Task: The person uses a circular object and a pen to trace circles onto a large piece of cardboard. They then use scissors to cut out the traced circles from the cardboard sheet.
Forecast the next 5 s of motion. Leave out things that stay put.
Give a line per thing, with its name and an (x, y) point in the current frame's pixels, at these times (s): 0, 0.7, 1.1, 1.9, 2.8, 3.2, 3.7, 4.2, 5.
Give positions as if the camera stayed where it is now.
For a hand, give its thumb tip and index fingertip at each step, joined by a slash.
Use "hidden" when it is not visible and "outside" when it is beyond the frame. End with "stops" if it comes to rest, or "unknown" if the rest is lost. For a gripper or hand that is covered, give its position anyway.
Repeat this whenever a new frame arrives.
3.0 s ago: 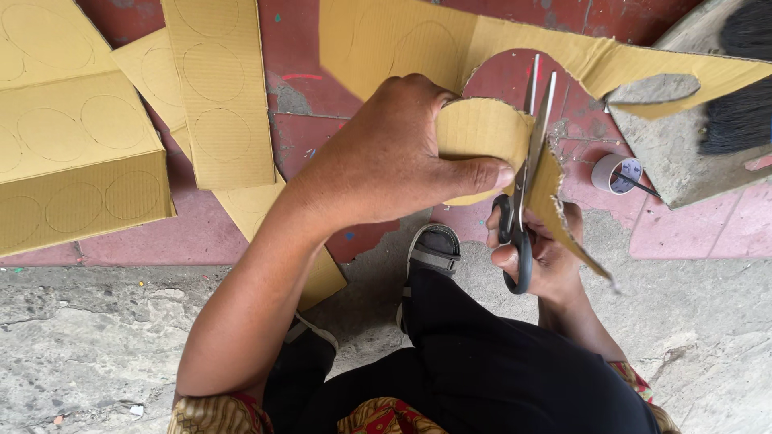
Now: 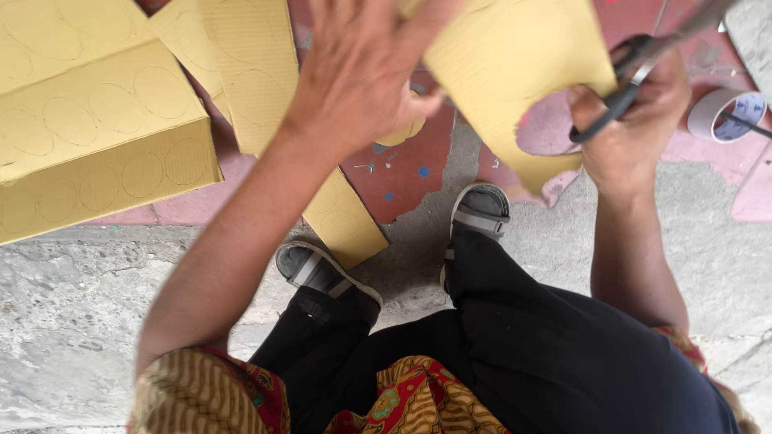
black-handled scissors: (637, 75) (579, 159) (502, 172) (507, 148) (525, 144) (533, 135) (530, 143) (539, 147) (529, 140)
cardboard strip with cut-out holes: (519, 60) (403, 56) (415, 62) (450, 69) (470, 69) (472, 74) (465, 81) (465, 92) (465, 83)
right hand: (570, 81)/(603, 70) (543, 199)/(544, 185) (495, 212)/(489, 209) (485, 194)/(487, 193) (493, 191)/(495, 185) (518, 202)/(513, 192) (509, 196)/(505, 188) (514, 204)/(509, 187) (513, 196)/(512, 190)

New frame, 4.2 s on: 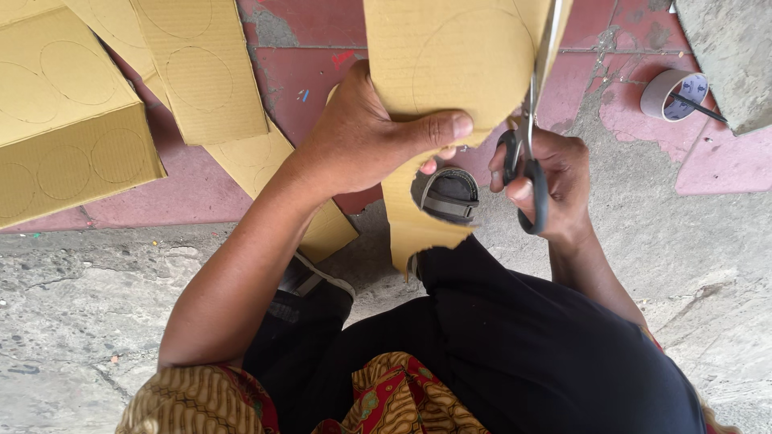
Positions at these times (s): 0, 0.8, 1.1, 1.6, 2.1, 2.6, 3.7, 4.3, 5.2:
black-handled scissors: (530, 127) (519, 119) (543, 107) (522, 125) (511, 122) (522, 126) (513, 129) (502, 114) (502, 117)
cardboard strip with cut-out holes: (452, 66) (454, 56) (481, 45) (467, 57) (456, 59) (478, 56) (467, 50) (485, 37) (527, 48)
left hand: (466, 120)/(467, 103) (456, 120)/(434, 81) (531, 202)/(492, 209) (490, 72)/(486, 71) (488, 82)/(478, 76) (485, 98)/(476, 83) (482, 79)/(476, 72) (473, 45)/(471, 38) (472, 64)/(467, 49)
right hand: (504, 189)/(497, 170) (503, 180)/(500, 173) (518, 172)/(505, 168) (494, 206)/(493, 188) (476, 195)/(472, 175) (502, 209)/(482, 173) (486, 192)/(488, 179) (488, 181)/(481, 178) (512, 189)/(497, 190)

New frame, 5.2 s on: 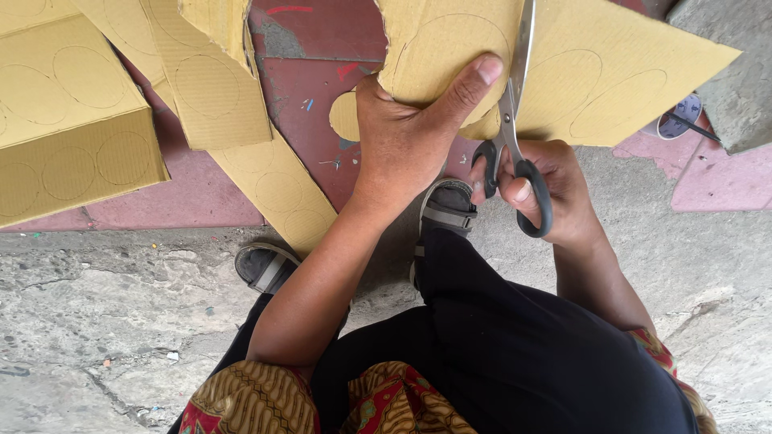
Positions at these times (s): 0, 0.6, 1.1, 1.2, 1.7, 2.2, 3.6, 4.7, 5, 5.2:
black-handled scissors: (509, 124) (520, 129) (517, 131) (518, 128) (524, 131) (519, 134) (520, 140) (538, 134) (547, 140) (547, 143)
cardboard strip with cut-out holes: (537, 60) (546, 72) (545, 78) (547, 78) (542, 73) (538, 61) (561, 61) (570, 102) (584, 131) (587, 127)
cardboard disc: hidden hidden hidden hidden hidden hidden (473, 106) (479, 91) (491, 105) (492, 102)
left hand: (486, 73)/(479, 59) (503, 99)/(490, 71) (497, 113)/(485, 82) (492, 121)/(481, 89) (508, 86)/(507, 74) (505, 98)/(502, 85) (512, 101)/(495, 88) (525, 93)/(515, 75) (523, 111)/(503, 94) (523, 119)/(500, 102)
right hand: (519, 192)/(501, 195) (531, 197)/(490, 186) (501, 195)/(495, 175) (506, 200)/(495, 178) (508, 194)/(499, 177) (499, 199)/(502, 182) (488, 199)/(495, 184) (530, 206)/(510, 174) (532, 218)/(520, 185) (537, 217)/(517, 186)

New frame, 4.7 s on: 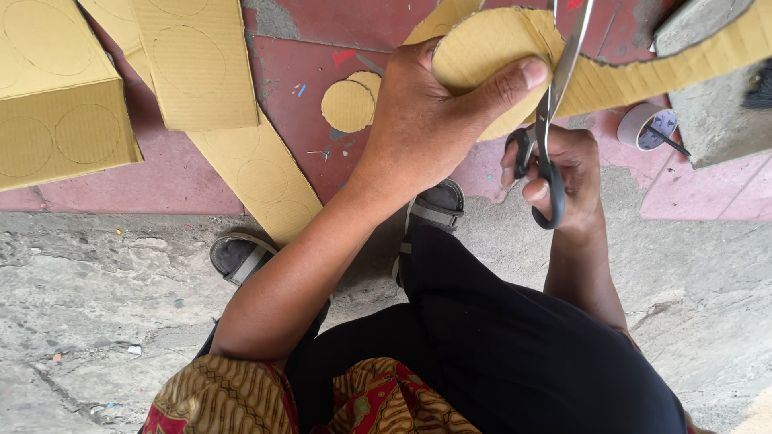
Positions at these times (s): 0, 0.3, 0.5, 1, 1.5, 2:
black-handled scissors: (543, 124) (553, 130) (552, 133) (559, 127) (556, 130) (589, 95)
cardboard strip with cut-out holes: (591, 87) (604, 118) (608, 114) (617, 132) (614, 135) (473, 51)
cardboard disc: (495, 72) (505, 88) (508, 84) (514, 72) (519, 81) (377, 83)
left hand: (544, 75)/(530, 58) (539, 96)/(517, 78) (540, 103)/(513, 86) (544, 96)/(532, 81) (542, 117)/(533, 89) (419, 92)/(398, 25)
right hand: (534, 197)/(509, 166) (537, 209)/(520, 177) (543, 209)/(517, 177) (544, 208)/(520, 169) (528, 163)/(523, 169) (591, 119)/(546, 127)

